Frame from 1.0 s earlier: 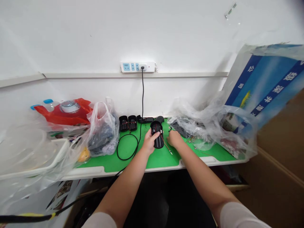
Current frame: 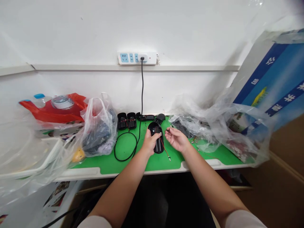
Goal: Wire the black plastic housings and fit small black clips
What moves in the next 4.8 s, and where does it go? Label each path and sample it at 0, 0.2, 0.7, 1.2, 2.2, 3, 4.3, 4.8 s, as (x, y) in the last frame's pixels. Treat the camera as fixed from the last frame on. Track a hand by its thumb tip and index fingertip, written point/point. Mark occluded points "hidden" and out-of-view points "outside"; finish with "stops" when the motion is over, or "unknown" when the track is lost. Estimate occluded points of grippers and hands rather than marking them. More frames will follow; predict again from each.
black plastic housing with wires: (156, 137) (156, 137) (158, 137) (159, 138) (156, 139) (163, 136) hidden hidden
black plastic housing with wires: (160, 118) (160, 118) (160, 118) (160, 118) (160, 118) (160, 118) (155, 122) (162, 131)
small black clip: (168, 129) (165, 133) (167, 133) (165, 136) hidden hidden hidden hidden
left hand: (161, 134)/(156, 129) (161, 133)/(156, 128) (161, 133)/(154, 124) (163, 135)/(157, 124) (161, 135)/(155, 127) (169, 142)/(166, 132) unknown
right hand: (169, 131)/(168, 129) (167, 133)/(166, 130) (167, 133)/(167, 132) (166, 134)/(166, 134) (162, 139)/(157, 140) (165, 133)/(164, 125) (159, 126)/(162, 119) (167, 145)/(166, 138)

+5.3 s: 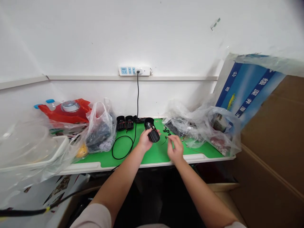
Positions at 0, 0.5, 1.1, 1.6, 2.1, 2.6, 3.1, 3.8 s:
black plastic housing with wires: (152, 130) (151, 131) (152, 137) (150, 136) (152, 137) (153, 138) stops
left hand: (152, 129)/(154, 129) (152, 131)/(155, 130) (152, 131)/(153, 130) (154, 132)/(152, 131) (156, 134)/(152, 128) (157, 135)/(154, 130) stops
right hand: (169, 142)/(166, 137) (165, 145)/(162, 140) (168, 142)/(167, 140) (168, 139)/(166, 139) (165, 137)/(166, 137) (161, 137)/(161, 134) (164, 134)/(164, 134) (159, 136)/(160, 138)

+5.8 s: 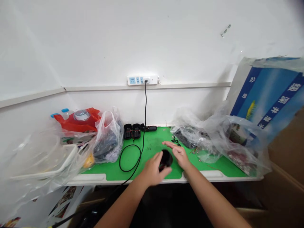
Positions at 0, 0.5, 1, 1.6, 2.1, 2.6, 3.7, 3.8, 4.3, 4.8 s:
black plastic housing with wires: (148, 128) (145, 129) (149, 132) (159, 137) (152, 137) (149, 137) (155, 141) (155, 140) (156, 142) (156, 144)
right hand: (171, 148)/(165, 144) (152, 132)/(149, 124) (154, 137)/(152, 131) (163, 154)/(163, 143) (163, 132)/(161, 130) (172, 131)/(169, 130) (169, 139)/(169, 138) (167, 141)/(167, 138) (165, 142)/(165, 141) (166, 142)/(165, 140)

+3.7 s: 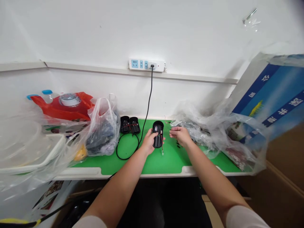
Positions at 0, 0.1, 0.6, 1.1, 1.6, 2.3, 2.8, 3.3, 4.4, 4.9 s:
black plastic housing with wires: (158, 134) (159, 134) (159, 136) (159, 138) (159, 138) (160, 140) (159, 139) (160, 141) (167, 141) hidden
small black clip: hidden (167, 133) (166, 136) (166, 135) (167, 137) (166, 139) hidden hidden hidden hidden
left hand: (160, 133)/(158, 130) (161, 133)/(159, 130) (163, 134)/(159, 131) (163, 135)/(159, 128) (164, 136)/(158, 127) (164, 138)/(159, 127) (163, 138)/(158, 127) (163, 139)/(159, 129) (173, 150)/(169, 137) unknown
right hand: (170, 133)/(169, 132) (168, 135)/(168, 132) (167, 136)/(166, 135) (168, 136)/(167, 134) (168, 137)/(167, 135) (166, 138)/(166, 138) (163, 140)/(163, 147) (163, 144)/(159, 145) (177, 130)/(167, 128) (146, 133)/(146, 133)

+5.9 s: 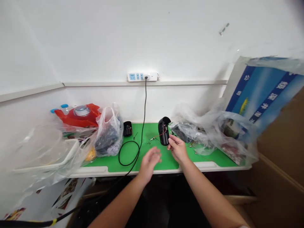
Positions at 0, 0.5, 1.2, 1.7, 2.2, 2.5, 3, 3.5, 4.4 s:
black plastic housing with wires: (164, 130) (161, 135) (160, 134) (159, 134) (156, 137) (158, 140) (157, 139) (159, 140) (160, 141)
small black clip: hidden hidden hidden hidden hidden hidden (170, 132) (167, 136) (164, 139)
left hand: (159, 157)/(158, 150) (163, 134)/(163, 133) (161, 134)/(160, 130) (159, 133)/(159, 131) (160, 134)/(158, 133) (162, 136)/(160, 135) (160, 135)/(157, 133) (163, 136)/(159, 133) (163, 137)/(158, 130)
right hand: (169, 140)/(168, 136) (170, 140)/(169, 140) (158, 148)/(157, 151) (161, 148)/(160, 149) (173, 140)/(171, 139) (173, 137)/(172, 137) (169, 136)/(169, 137) (167, 137)/(166, 135) (165, 138)/(164, 138)

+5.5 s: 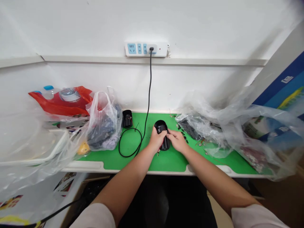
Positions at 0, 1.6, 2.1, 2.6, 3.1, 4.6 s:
black plastic housing with wires: (162, 135) (91, 209) hidden hidden hidden hidden
black plastic housing with wires: (127, 118) (127, 118) (131, 121) (166, 118) (165, 121) (161, 130)
left hand: (167, 132)/(163, 125) (98, 210)/(93, 200) unknown
right hand: (168, 135)/(164, 136) (141, 125)/(143, 126) (134, 115)/(135, 119) (171, 127)/(170, 125) (174, 135)/(174, 130) (178, 126)/(178, 125)

